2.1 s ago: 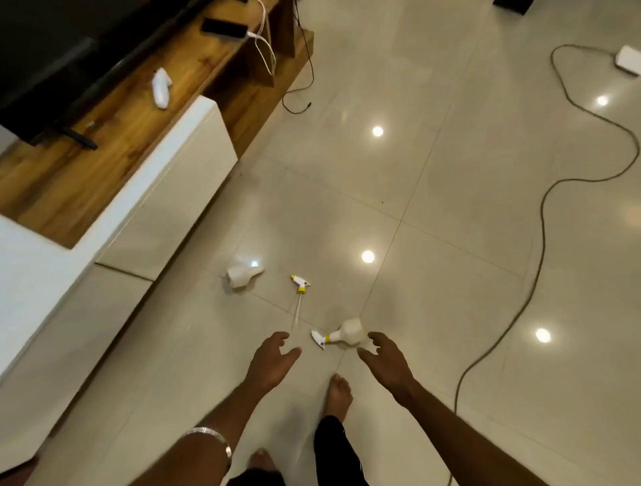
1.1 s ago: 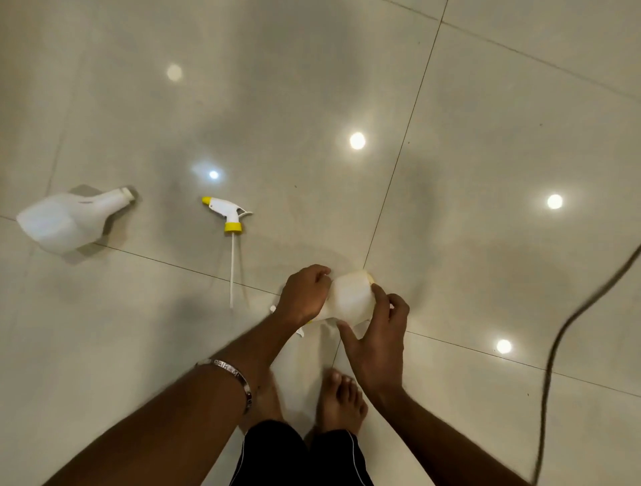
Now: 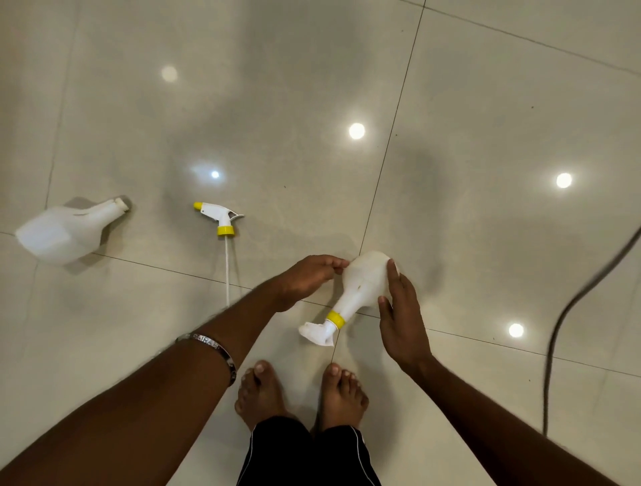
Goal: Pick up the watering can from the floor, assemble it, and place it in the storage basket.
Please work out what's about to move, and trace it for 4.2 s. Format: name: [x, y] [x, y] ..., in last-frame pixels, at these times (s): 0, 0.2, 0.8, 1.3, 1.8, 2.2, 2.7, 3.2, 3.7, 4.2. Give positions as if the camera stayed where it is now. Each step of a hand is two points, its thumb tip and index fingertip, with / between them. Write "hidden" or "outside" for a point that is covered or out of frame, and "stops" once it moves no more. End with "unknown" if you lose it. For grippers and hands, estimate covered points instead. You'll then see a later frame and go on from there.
spray bottle with white nozzle and yellow collar: [359, 288] [365, 282] [356, 294] [300, 311] outside hidden hidden hidden hidden hidden
left hand: [330, 274]/[350, 264] [331, 273]/[353, 263] [340, 293]/[346, 264] [261, 326]/[272, 279] outside unknown
right hand: [384, 296]/[394, 264] [393, 293]/[398, 261] [379, 296]/[366, 278] [331, 311]/[321, 280] unknown

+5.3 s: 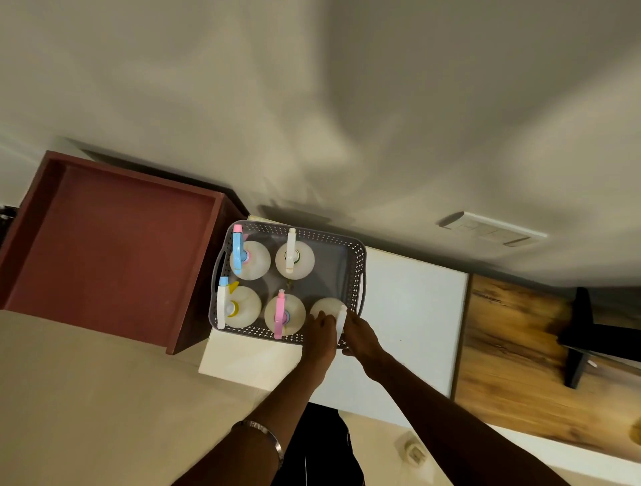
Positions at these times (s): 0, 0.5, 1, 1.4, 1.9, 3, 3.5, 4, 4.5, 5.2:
translucent white bottle body: [415, 453] [415, 453] [415, 453] [415, 453] [415, 453] [415, 453] [415, 453] [414, 456] outside outside
right hand: [342, 311]/[333, 316] [344, 310]/[332, 320] [359, 339]/[345, 352] [384, 437]/[374, 427] outside outside outside outside outside outside

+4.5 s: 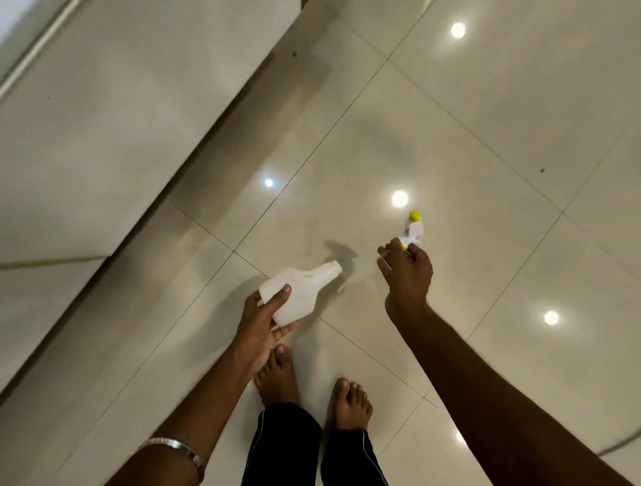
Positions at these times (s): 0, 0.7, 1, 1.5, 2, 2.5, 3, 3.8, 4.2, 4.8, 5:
translucent white bottle body: [295, 292] [289, 317] [301, 313] [308, 308] [307, 310] [307, 309] [304, 299] [318, 296] [318, 286] [311, 289] [319, 290]
white spray head with yellow tip and tube: [414, 234] [439, 220] [386, 245] [370, 245] [361, 233] [364, 229] [369, 212] [371, 198] [384, 198] [392, 194] [392, 195]
left hand: [289, 290]/[284, 284] [276, 322]/[275, 309] [287, 322]/[289, 307] [289, 317]/[299, 310] [290, 322]/[292, 304] [343, 357]/[258, 317] [333, 353]/[254, 312] [356, 365]/[272, 306] [336, 341]/[276, 293] [253, 293]/[318, 311] [316, 333]/[287, 289]
right hand: [395, 243]/[394, 244] [414, 232]/[407, 233] [369, 260]/[359, 261] [356, 262]/[345, 256] [350, 251]/[339, 252] [347, 252]/[340, 256] [352, 240]/[341, 244] [347, 225]/[340, 231] [363, 223]/[357, 230] [370, 222]/[352, 221] [371, 225]/[364, 229]

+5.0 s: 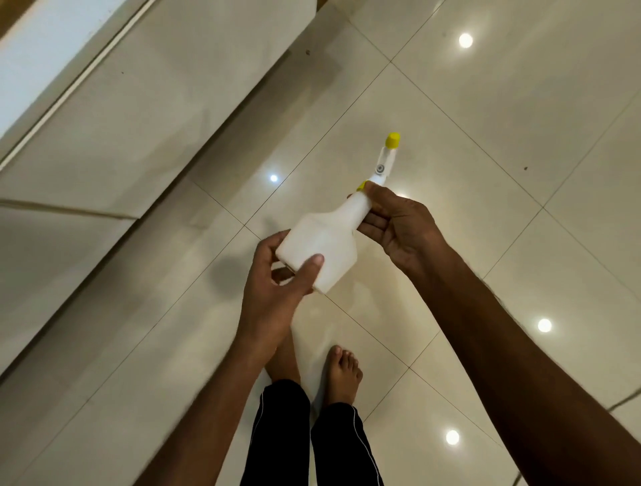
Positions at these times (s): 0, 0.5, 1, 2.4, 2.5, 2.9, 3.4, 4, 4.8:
translucent white bottle body: [320, 246] [333, 257] [335, 261] [334, 267] [335, 270] [325, 282] [225, 339] outside hidden
white spray head with yellow tip and tube: [383, 166] [393, 172] [390, 167] [373, 167] [379, 171] [361, 169] [98, 203] hidden hidden
left hand: [318, 256]/[296, 232] [318, 263]/[297, 243] [332, 276]/[299, 248] [368, 301]/[305, 256] [368, 307]/[305, 259] [364, 335]/[287, 274] [241, 468]/[94, 388] unknown
right hand: [365, 189]/[359, 193] [372, 197]/[369, 199] [368, 195]/[364, 200] [352, 192]/[369, 200] [353, 191]/[375, 208] [367, 205]/[362, 209] [207, 350]/[205, 357] unknown

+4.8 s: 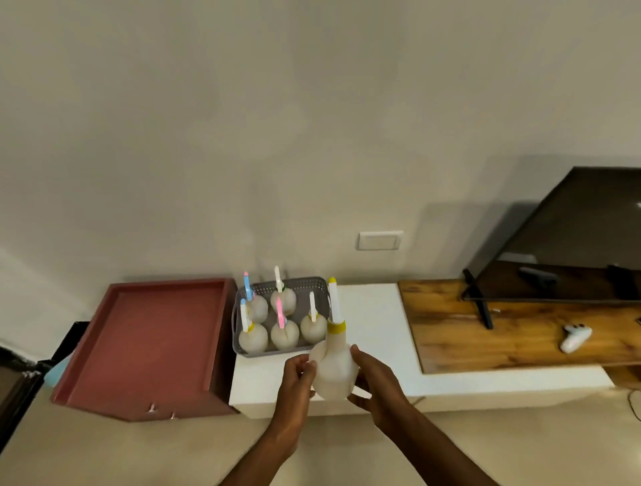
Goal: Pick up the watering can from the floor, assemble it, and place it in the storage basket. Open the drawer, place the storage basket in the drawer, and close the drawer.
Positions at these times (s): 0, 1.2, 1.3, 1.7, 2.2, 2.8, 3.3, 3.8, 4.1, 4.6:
translucent white bottle body: [334, 368] [310, 286] [311, 291] [313, 300] [313, 303] [312, 297] stops
white spray head with yellow tip and tube: [335, 304] [307, 265] [308, 273] [312, 282] [312, 286] [309, 278] stops
left hand: [311, 363]/[315, 358] [300, 274]/[295, 271] [300, 278]/[295, 277] [300, 286]/[300, 287] [302, 291]/[305, 293] [300, 282]/[304, 286] [297, 289]/[302, 290] [300, 335]/[295, 323] [283, 386]/[283, 373] [271, 439]/[287, 436]
right hand: [350, 349]/[343, 355] [316, 270]/[313, 265] [317, 277]/[315, 272] [316, 285]/[313, 284] [317, 290]/[312, 289] [317, 287]/[313, 287] [328, 298]/[332, 292] [338, 350]/[339, 337] [333, 397]/[335, 381] [342, 437]/[337, 435]

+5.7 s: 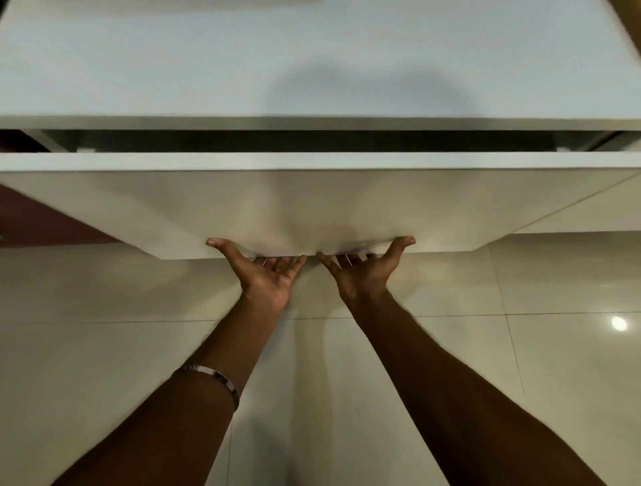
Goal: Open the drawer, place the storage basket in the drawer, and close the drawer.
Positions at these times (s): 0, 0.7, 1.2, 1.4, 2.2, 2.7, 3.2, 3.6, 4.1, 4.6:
white drawer: [320, 200] [325, 282] [325, 320] [326, 331] [343, 318] stops
left hand: [213, 235]/[270, 231] [201, 383]/[269, 354] [198, 464]/[266, 415] [196, 482]/[267, 426] outside/[246, 485] unknown
right hand: [407, 233]/[367, 237] [415, 358]/[364, 344] [425, 428]/[365, 401] [426, 445]/[366, 414] outside/[389, 472] outside unknown

